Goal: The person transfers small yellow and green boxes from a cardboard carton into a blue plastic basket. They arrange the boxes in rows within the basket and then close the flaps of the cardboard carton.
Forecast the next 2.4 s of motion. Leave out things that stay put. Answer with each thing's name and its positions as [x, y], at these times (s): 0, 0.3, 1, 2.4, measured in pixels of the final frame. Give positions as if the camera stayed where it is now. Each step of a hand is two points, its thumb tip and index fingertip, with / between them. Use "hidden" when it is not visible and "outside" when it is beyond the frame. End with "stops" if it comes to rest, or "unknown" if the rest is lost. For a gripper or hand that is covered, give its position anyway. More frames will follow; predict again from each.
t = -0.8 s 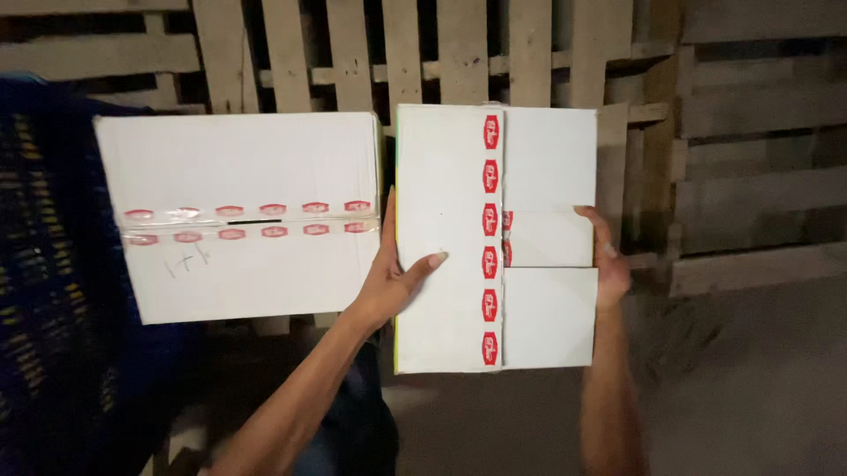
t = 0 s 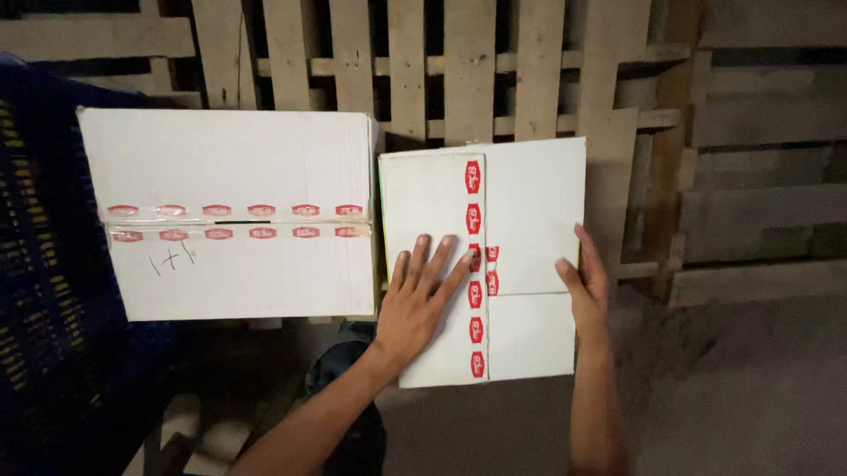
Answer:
white cardboard carton with loose flaps and red-logo tape: [484, 262] [487, 260] [487, 251] [491, 239]
left hand: [442, 297]/[472, 268] [491, 271]/[500, 223] [496, 244]/[473, 150] [292, 361]/[322, 321]
right hand: [561, 275]/[586, 237] [569, 288]/[581, 275] [485, 359]/[479, 328] [416, 357]/[422, 347]

